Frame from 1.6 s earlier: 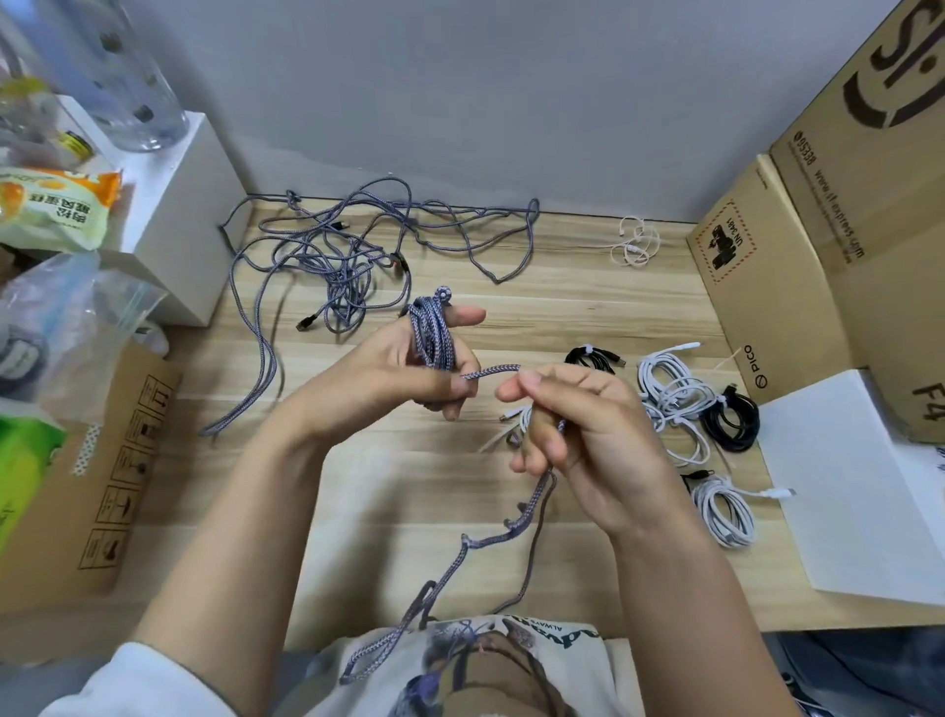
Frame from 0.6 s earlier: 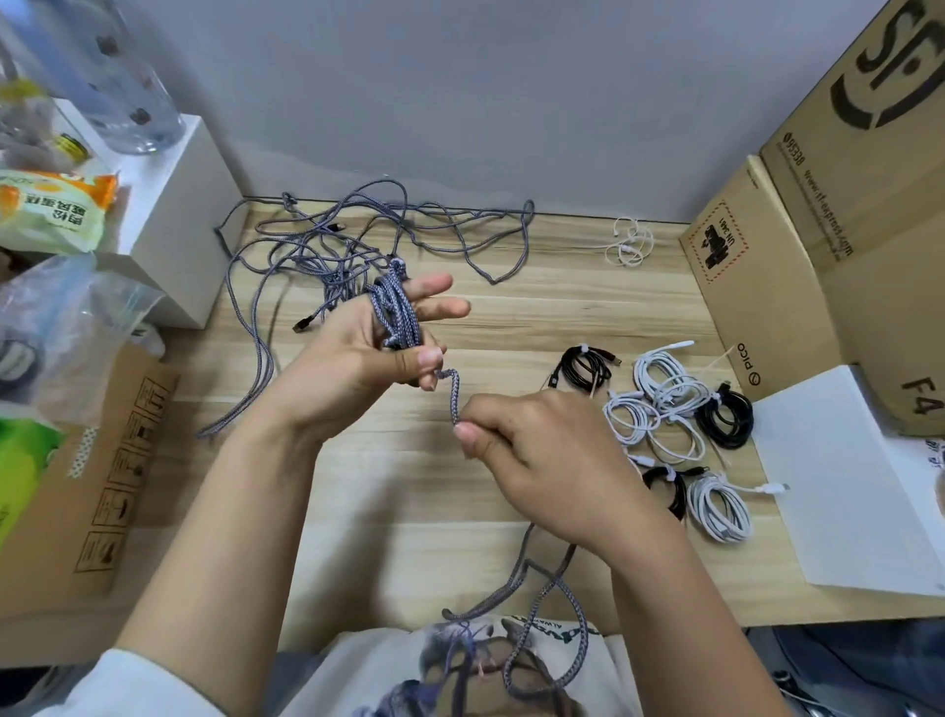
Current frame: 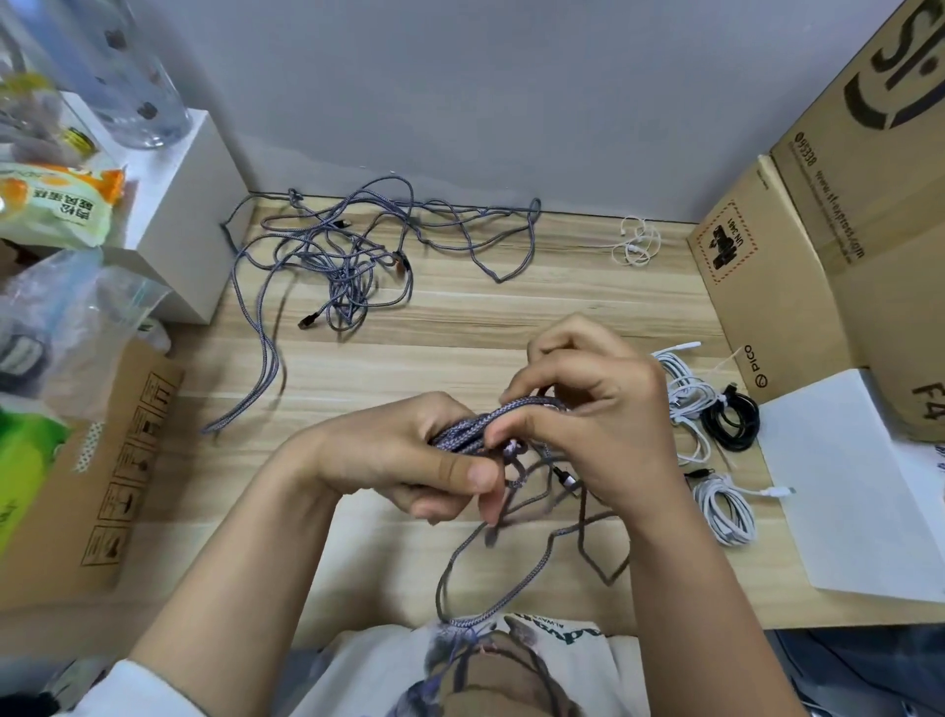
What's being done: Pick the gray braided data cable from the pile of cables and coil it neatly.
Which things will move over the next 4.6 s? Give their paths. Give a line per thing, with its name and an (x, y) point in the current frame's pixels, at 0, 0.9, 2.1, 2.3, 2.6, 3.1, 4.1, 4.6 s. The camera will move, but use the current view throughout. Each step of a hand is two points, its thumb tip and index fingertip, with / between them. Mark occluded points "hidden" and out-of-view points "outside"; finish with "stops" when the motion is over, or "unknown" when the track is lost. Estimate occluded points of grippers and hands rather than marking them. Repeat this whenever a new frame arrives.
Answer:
gray braided data cable: (475, 432) (442, 379) (422, 312) (467, 343) (447, 362) (428, 340) (410, 339) (431, 379)
left hand: (497, 469)/(496, 507) (457, 352)/(417, 421) (478, 318)/(477, 300) (510, 369)/(510, 365) (504, 403)/(473, 404) (486, 356)/(452, 391) (458, 368)/(472, 373) (418, 345)/(365, 393)
right hand: (467, 420)/(491, 397) (490, 409)/(494, 438) (418, 492)/(432, 474) (461, 473)/(438, 457) (533, 420)/(486, 393) (508, 396)/(524, 402) (496, 399)/(517, 453) (560, 326)/(549, 372)

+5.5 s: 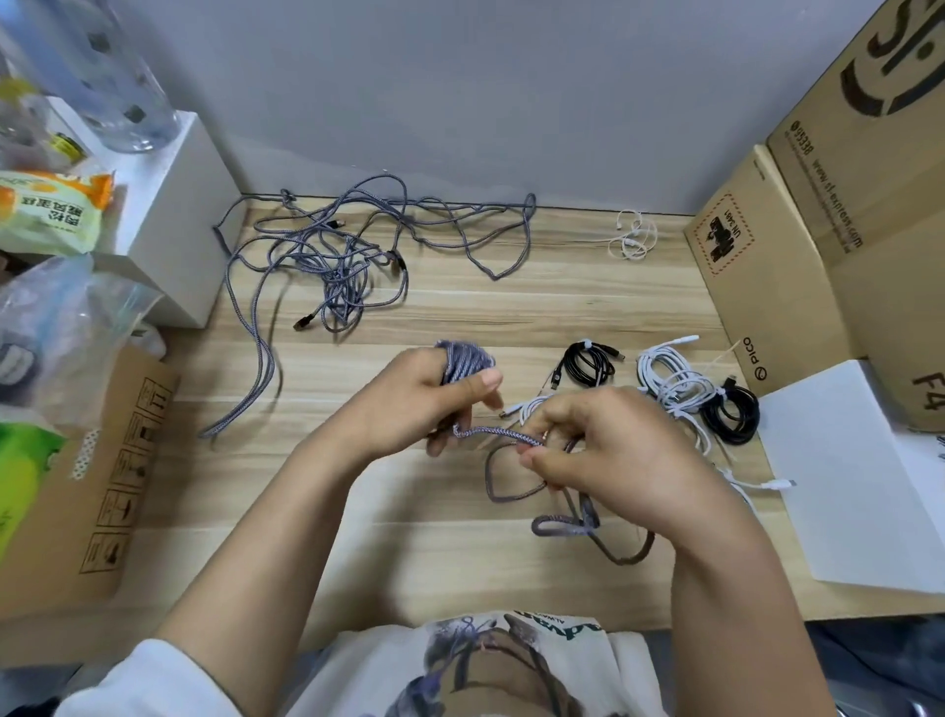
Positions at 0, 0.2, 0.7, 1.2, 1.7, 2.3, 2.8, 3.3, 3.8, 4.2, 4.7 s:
gray braided data cable: (464, 367) (471, 422) (433, 362) (439, 352) (439, 357) (437, 374) (408, 304) (376, 345) (379, 330) (385, 357) (370, 310)
left hand: (504, 372)/(492, 404) (505, 481)/(474, 483) (469, 361)/(428, 407) (482, 359)/(471, 400) (462, 385)/(439, 389) (479, 414)/(488, 406) (483, 333)/(486, 348) (440, 386)/(435, 395) (444, 365)/(458, 366) (430, 405)/(446, 409) (438, 330)/(440, 343)
right hand: (511, 450)/(524, 455) (506, 448)/(512, 442) (514, 403)/(512, 389) (494, 387)/(509, 415) (524, 339)/(528, 359) (502, 358)/(517, 392) (475, 411)/(454, 445) (613, 272)/(583, 306) (508, 339)/(619, 187) (546, 317)/(519, 276) (464, 368)/(476, 450)

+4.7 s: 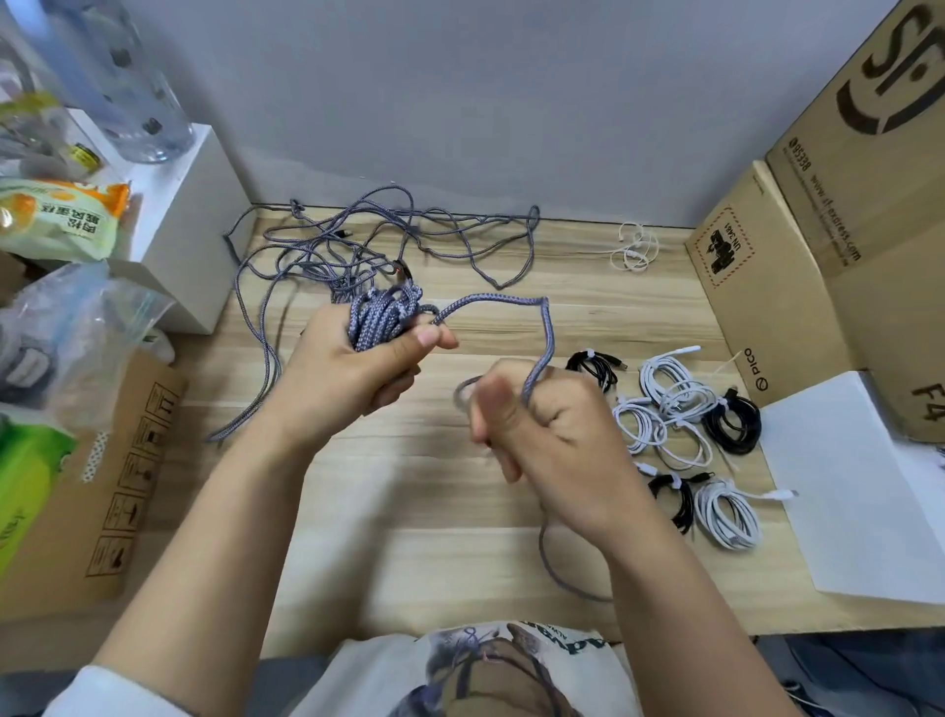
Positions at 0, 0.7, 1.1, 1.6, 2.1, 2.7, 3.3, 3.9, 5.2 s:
gray braided data cable: (384, 316) (426, 322) (398, 302) (423, 298) (432, 371) (440, 432) (409, 302) (447, 443) (478, 377)
left hand: (448, 337)/(450, 350) (397, 308)/(421, 319) (378, 242)/(397, 238) (477, 305)/(481, 318) (442, 348)/(459, 418) (446, 454)/(400, 481) (457, 310)/(451, 309) (468, 372)/(463, 483) (517, 377)/(482, 434)
right hand: (477, 373)/(485, 454) (575, 318)/(557, 343) (472, 397)/(465, 432) (477, 401)/(454, 377) (495, 357)/(528, 438) (538, 340)/(605, 416) (460, 404)/(499, 458) (470, 393)/(491, 422) (465, 438)/(488, 427)

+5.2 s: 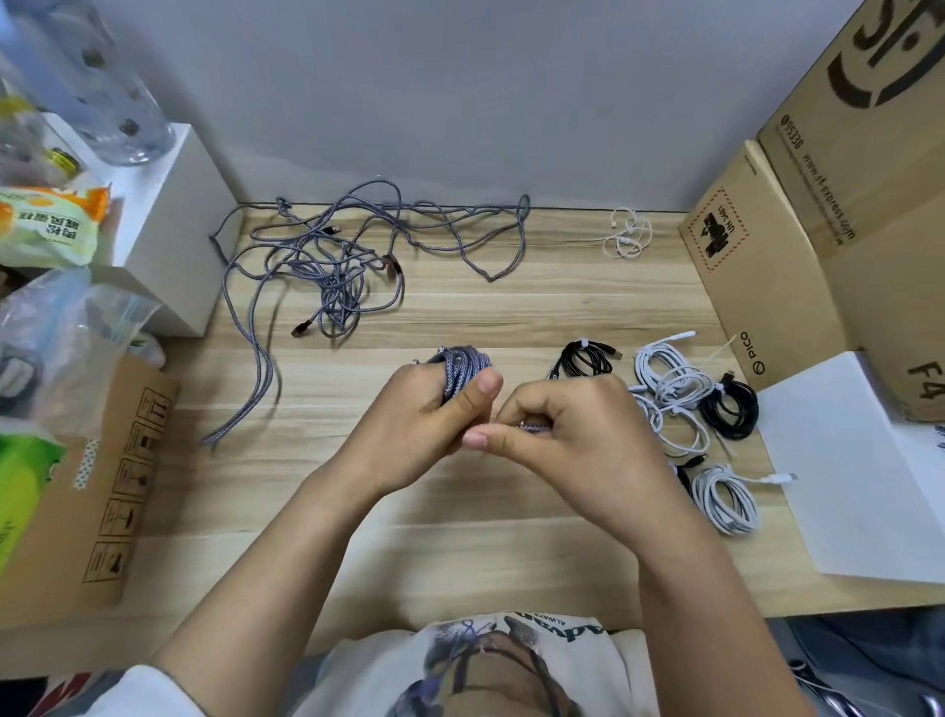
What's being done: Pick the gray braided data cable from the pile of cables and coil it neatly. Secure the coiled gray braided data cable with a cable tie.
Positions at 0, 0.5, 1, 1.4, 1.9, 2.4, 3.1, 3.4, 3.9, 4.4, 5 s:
gray braided data cable: (461, 371) (501, 412) (549, 390) (541, 372) (541, 281) (525, 280) (494, 312) (493, 315) (486, 329) (489, 331) (497, 341)
wide white cable tie: (628, 235) (628, 235) (628, 235) (628, 235) (628, 235) (617, 246) (601, 262) (587, 281) (632, 254) (669, 251) (572, 330)
left hand: (500, 371)/(468, 428) (534, 383)/(515, 469) (589, 358)/(569, 423) (599, 328)/(582, 399) (558, 272)/(548, 313) (538, 272)/(532, 315) (507, 299)/(500, 348) (506, 299)/(499, 346) (490, 311)/(493, 350) (495, 313)/(496, 349) (504, 308)/(496, 348)
right hand: (448, 434)/(474, 422) (545, 325)/(491, 339) (603, 317)/(540, 359) (555, 287)/(556, 352) (575, 245)/(581, 237) (615, 249)/(608, 240) (649, 264)/(660, 256) (620, 286)/(623, 280) (610, 297)/(615, 289) (612, 279)/(613, 287) (582, 288)/(600, 280)

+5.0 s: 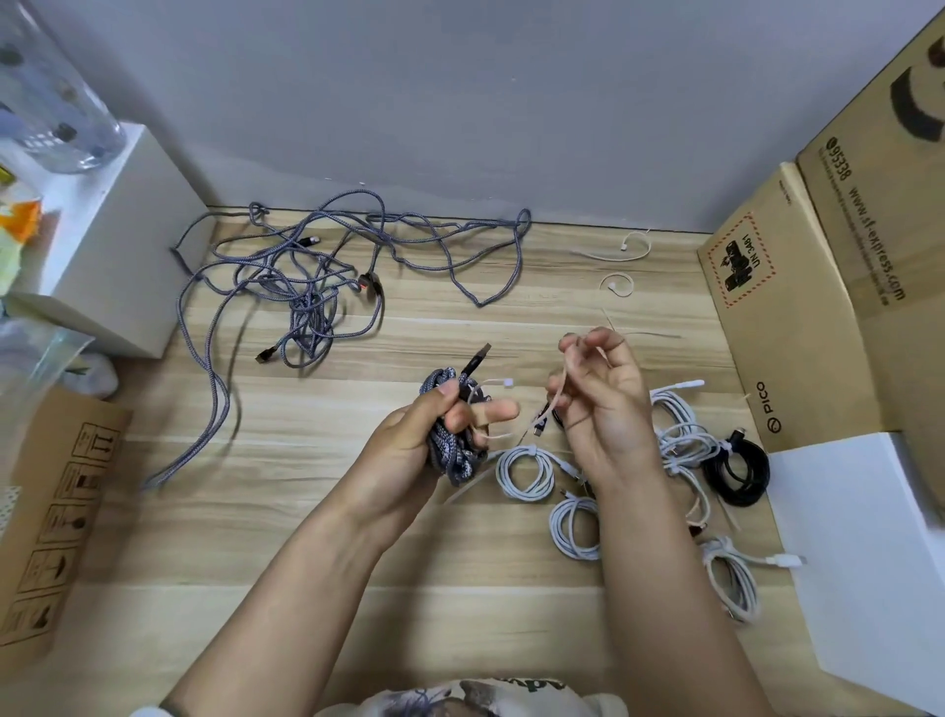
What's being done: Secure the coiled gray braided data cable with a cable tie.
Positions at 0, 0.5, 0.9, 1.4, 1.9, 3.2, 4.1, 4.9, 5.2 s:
gray braided data cable: (453, 424) (416, 456) (392, 482) (389, 481) (414, 468) (418, 480) (429, 527) (471, 552) (427, 508)
wide white cable tie: (555, 393) (465, 439) (450, 475) (538, 447) (454, 519) (480, 534) (510, 534) (546, 592) (579, 521)
left hand: (466, 381)/(449, 436) (436, 430)/(435, 490) (373, 409)/(384, 460) (414, 433)/(414, 509) (456, 457)/(437, 515) (462, 522)/(462, 545) (499, 526)/(423, 610) (466, 532)/(459, 584) (404, 458)/(390, 513)
right hand: (566, 353)/(589, 343) (462, 474)/(448, 465) (456, 489)/(475, 495) (536, 463)/(534, 516) (458, 480)/(460, 528) (470, 497)/(469, 550) (452, 515)/(434, 480) (456, 557)/(459, 471) (547, 443)/(559, 437)

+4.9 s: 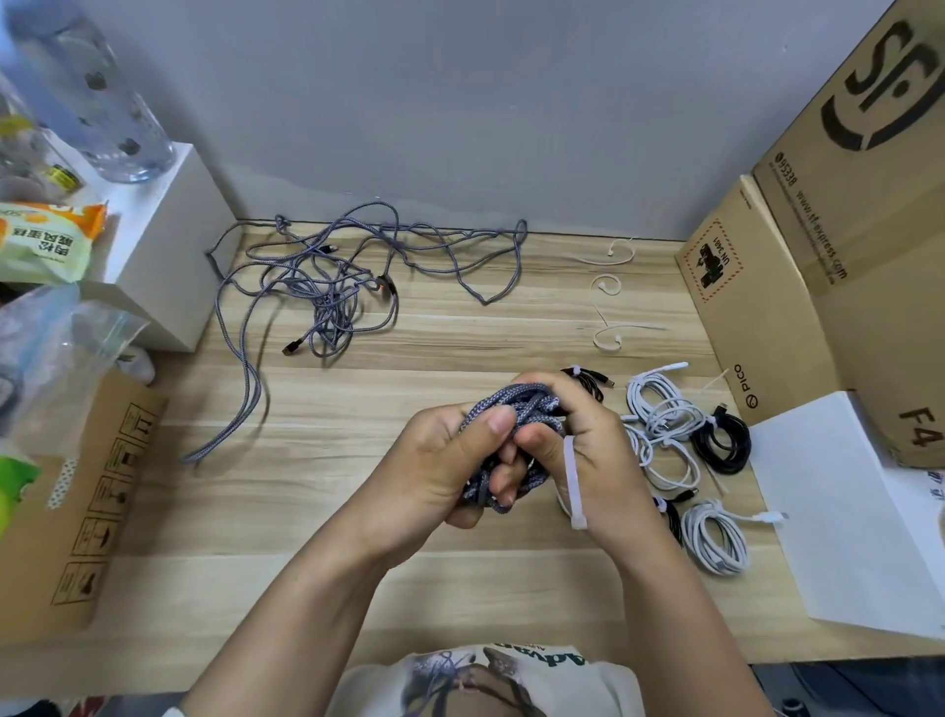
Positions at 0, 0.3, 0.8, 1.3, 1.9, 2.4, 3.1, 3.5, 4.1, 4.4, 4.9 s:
gray braided data cable: (514, 436) (470, 422) (448, 408) (449, 391) (458, 381) (453, 375) (471, 384) (471, 378) (466, 388) (481, 412) (475, 414)
wide white cable tie: (571, 476) (591, 440) (540, 487) (466, 431) (508, 554) (559, 556) (562, 542) (576, 534) (576, 497) (570, 476) (470, 397)
left hand: (513, 412)/(506, 463) (452, 379)/(439, 430) (406, 359)/(413, 408) (419, 350)/(427, 403) (494, 399)/(468, 431) (484, 392)/(462, 423) (496, 398)/(504, 416) (532, 426)/(505, 403) (502, 421)/(464, 429) (510, 460)/(485, 436) (507, 460)/(475, 440)
right hand: (508, 425)/(496, 392) (564, 371)/(574, 364) (522, 402)/(535, 404) (477, 407)/(504, 434) (493, 401)/(528, 445) (498, 401)/(501, 435) (519, 376)/(498, 411) (525, 378)/(511, 407) (520, 384)/(541, 387) (474, 390)/(475, 378) (471, 379)/(477, 376)

